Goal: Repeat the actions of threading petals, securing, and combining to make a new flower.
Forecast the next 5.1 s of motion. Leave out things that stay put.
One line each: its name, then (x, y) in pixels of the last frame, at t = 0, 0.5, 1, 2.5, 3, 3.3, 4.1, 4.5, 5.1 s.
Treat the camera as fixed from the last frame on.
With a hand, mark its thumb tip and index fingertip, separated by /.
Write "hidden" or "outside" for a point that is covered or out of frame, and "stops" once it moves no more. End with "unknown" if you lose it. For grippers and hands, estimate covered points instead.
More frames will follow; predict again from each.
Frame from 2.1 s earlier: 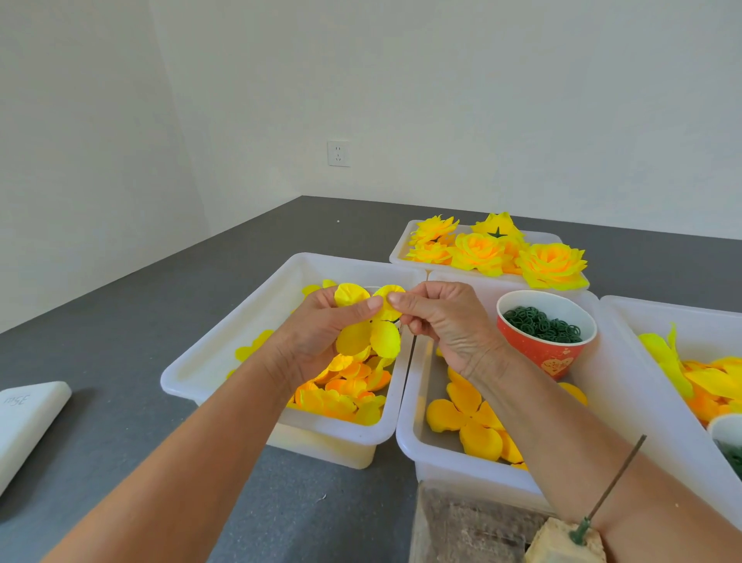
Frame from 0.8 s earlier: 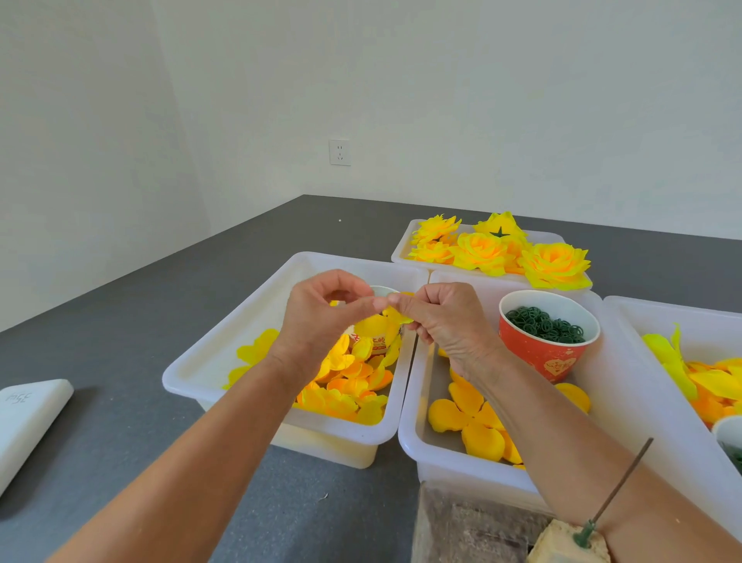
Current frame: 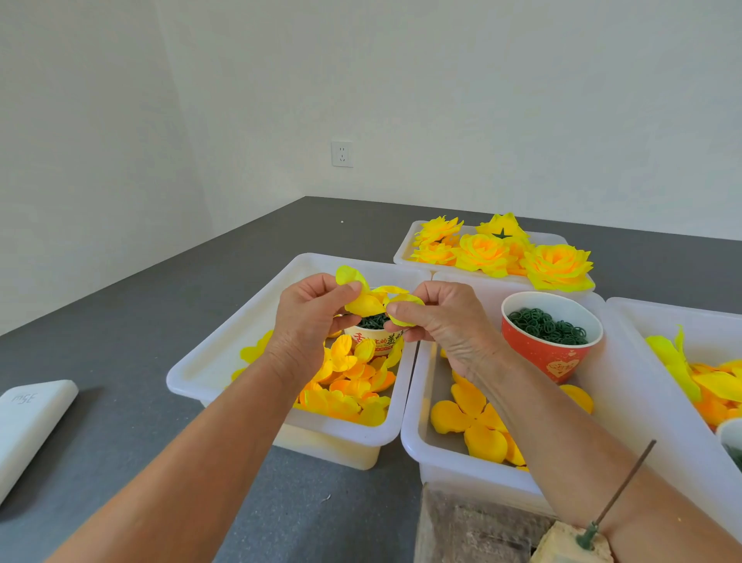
small yellow four-lobed petal piece: (369, 298) (385, 312) (370, 303) (369, 306) (362, 293) (363, 289) (323, 274) (351, 303) (385, 397)
small yellow four-lobed petal piece: (388, 301) (397, 307) (391, 302) (411, 293) (415, 291) (420, 287) (371, 331) (373, 360) hidden
left hand: (359, 284)/(356, 290) (387, 325)/(389, 311) (360, 307)/(359, 303) (361, 299)/(365, 302) (352, 290)/(353, 292) (349, 286)/(353, 291) (307, 273)/(319, 276) (333, 299)/(343, 291) (356, 390)/(392, 385)
right hand: (384, 307)/(402, 313) (385, 314)/(392, 308) (399, 312)/(409, 304) (412, 291)/(414, 289) (416, 290)/(422, 277) (420, 288)/(428, 274) (368, 314)/(362, 308) (384, 300)/(379, 299) (544, 314)/(539, 317)

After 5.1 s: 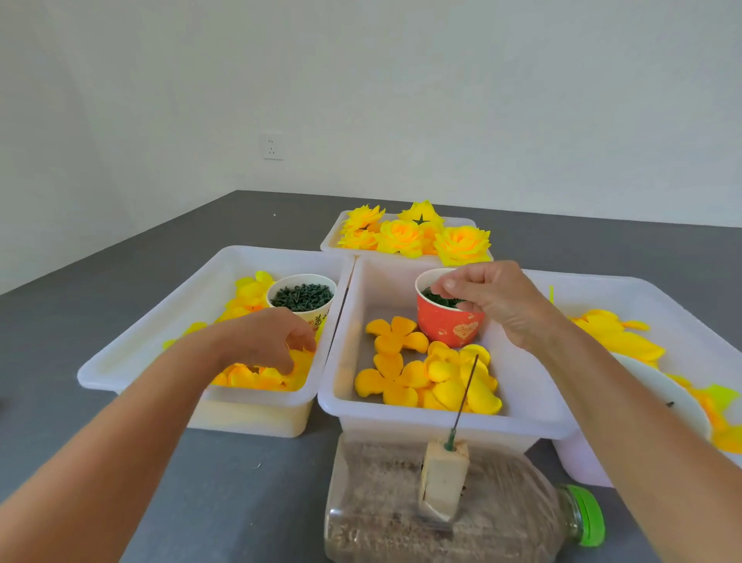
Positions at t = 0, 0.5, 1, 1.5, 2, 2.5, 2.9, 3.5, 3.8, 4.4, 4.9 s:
small yellow four-lobed petal piece: (299, 362) (292, 335) (292, 335) (292, 335) (292, 335) hidden hidden hidden hidden hidden hidden
large yellow-orange four-lobed petal piece: (470, 389) (476, 398) (475, 396) (481, 348) (430, 317) (411, 290) (415, 297) (432, 305) (431, 306) (435, 298) (426, 301)
large yellow-orange four-lobed petal piece: (472, 387) (479, 397) (477, 394) (484, 347) (432, 316) (413, 289) (417, 296) (435, 304) (433, 305) (437, 297) (428, 301)
left hand: (283, 367)/(316, 359) (368, 296)/(375, 287) (390, 296)/(396, 299) (402, 297)/(406, 301) (427, 302)/(421, 305) (408, 277)/(417, 282) (408, 283)/(414, 282) (437, 318)/(433, 304) (433, 325)/(441, 307) (421, 301)/(402, 270) (419, 281)/(425, 289)
right hand: (440, 283)/(434, 285) (430, 390)/(457, 373) (437, 380)/(451, 367) (471, 326)/(477, 335) (441, 278)/(425, 285) (429, 288)/(413, 290) (436, 285)/(426, 290) (441, 283)/(449, 303) (438, 289)/(429, 290) (454, 282)/(451, 300) (423, 298)/(418, 284)

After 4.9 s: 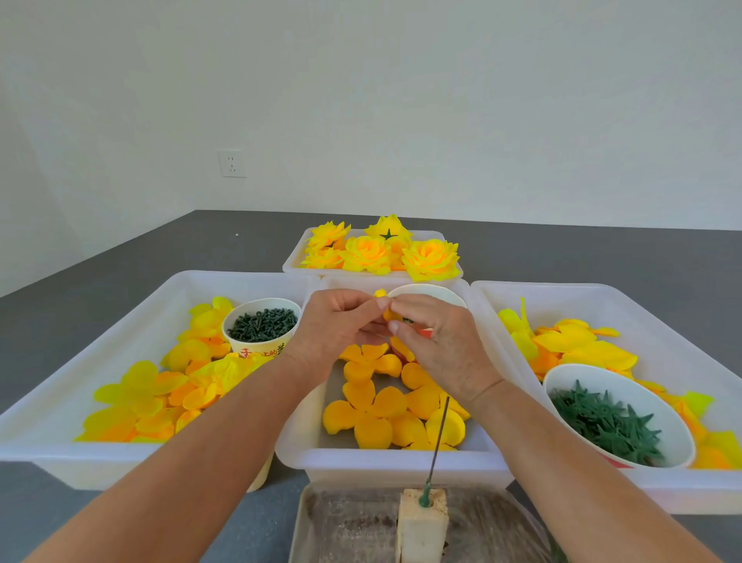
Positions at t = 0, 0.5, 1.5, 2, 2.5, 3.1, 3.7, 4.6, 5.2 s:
large yellow-orange four-lobed petal piece: (392, 325) (396, 344) (400, 350) (411, 335) (391, 333) (390, 338) (394, 355) (377, 348) (402, 354)
large yellow-orange four-lobed petal piece: (394, 325) (399, 344) (403, 348) (414, 334) (392, 332) (392, 337) (395, 353) (378, 347) (404, 353)
left hand: (385, 302)/(392, 311) (383, 302)/(392, 322) (391, 305)/(396, 321) (424, 349)/(410, 321) (369, 291)/(380, 294) (376, 291)/(386, 302) (389, 318)/(396, 320) (383, 301)/(399, 309) (406, 329)/(404, 312)
right hand: (391, 320)/(384, 305) (389, 319)/(395, 304) (393, 314)/(385, 303) (404, 305)/(404, 305) (414, 292)/(404, 298) (407, 296)/(388, 300) (404, 318)/(400, 316) (407, 305)/(386, 312) (402, 299)/(402, 322)

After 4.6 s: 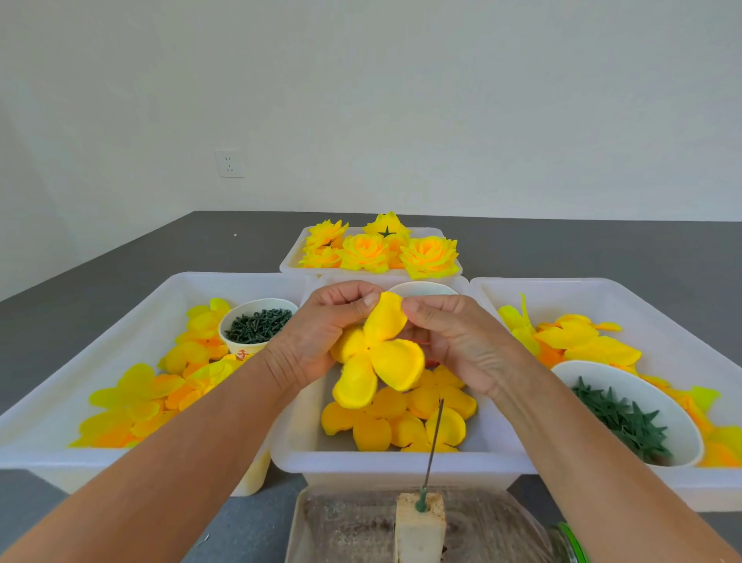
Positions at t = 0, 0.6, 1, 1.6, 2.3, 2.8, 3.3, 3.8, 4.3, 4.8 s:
large yellow-orange four-lobed petal piece: (373, 348) (400, 354) (405, 342) (408, 343) (391, 342) (392, 328) (392, 319) (383, 323) (387, 328) (391, 335)
large yellow-orange four-lobed petal piece: (374, 347) (402, 353) (407, 341) (410, 341) (399, 335) (402, 320) (399, 313) (391, 319) (397, 323) (399, 330)
left hand: (379, 300)/(395, 308) (403, 328)/(401, 310) (400, 318)/(407, 292) (400, 318)/(404, 301) (373, 334)/(373, 333) (372, 337)/(368, 330) (384, 328)/(378, 336) (373, 319)/(375, 324) (381, 321)/(381, 330) (391, 337)/(396, 338)
right hand: (403, 304)/(382, 312) (398, 298)/(399, 321) (402, 290)/(397, 313) (403, 291)/(396, 316) (404, 300)/(408, 321) (428, 286)/(429, 310) (386, 319)/(397, 323) (399, 312)/(410, 328) (404, 318)/(390, 310) (388, 327)/(394, 319)

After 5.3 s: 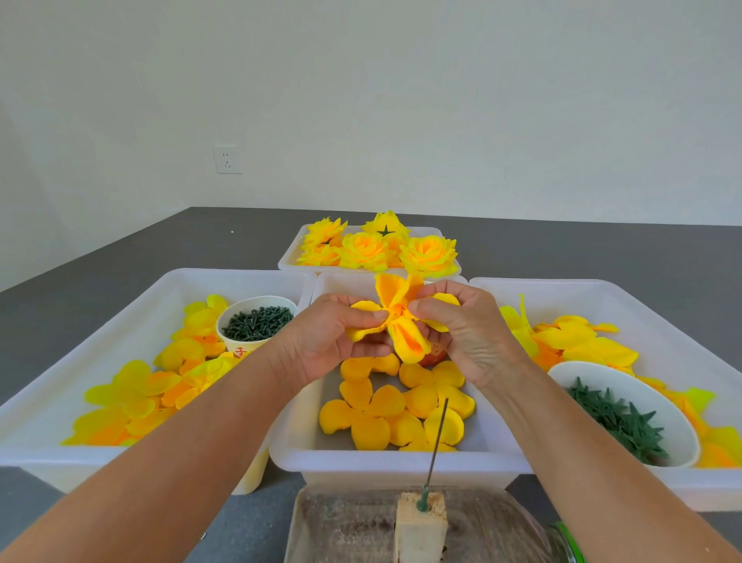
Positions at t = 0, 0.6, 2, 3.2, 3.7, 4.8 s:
large yellow-orange four-lobed petal piece: (393, 316) (394, 336) (380, 334) (375, 342) (386, 326) (385, 339)
large yellow-orange four-lobed petal piece: (407, 312) (404, 331) (389, 328) (387, 329) (404, 314) (400, 320)
left hand: (389, 319)/(401, 319) (393, 343)/(393, 352) (375, 320)/(378, 320) (371, 329)/(382, 308) (373, 317)/(371, 320) (375, 328)/(363, 334)
right hand: (403, 304)/(409, 293) (397, 331)/(397, 334) (393, 319)/(397, 327) (392, 323)/(396, 327) (406, 299)/(416, 306) (392, 326)/(394, 320)

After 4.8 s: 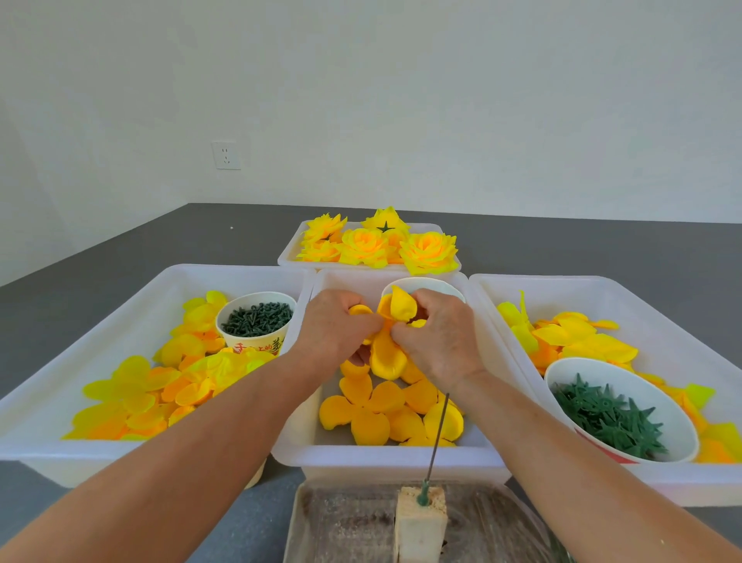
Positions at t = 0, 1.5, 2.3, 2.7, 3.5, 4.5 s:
large yellow-orange four-lobed petal piece: (385, 334) (374, 332) (378, 352) (381, 367) (390, 395) (390, 395)
large yellow-orange four-lobed petal piece: (400, 316) (399, 317) (406, 327) (456, 283) (404, 326) (382, 307)
left hand: (375, 323)/(363, 330) (388, 327)/(386, 311) (383, 332)/(376, 334) (374, 349)/(372, 345) (392, 314)/(389, 323) (390, 312)/(362, 316)
right hand: (393, 322)/(394, 315) (385, 312)/(390, 306) (386, 315)/(390, 301) (433, 280)/(445, 282) (403, 313)/(407, 314) (390, 291)/(401, 315)

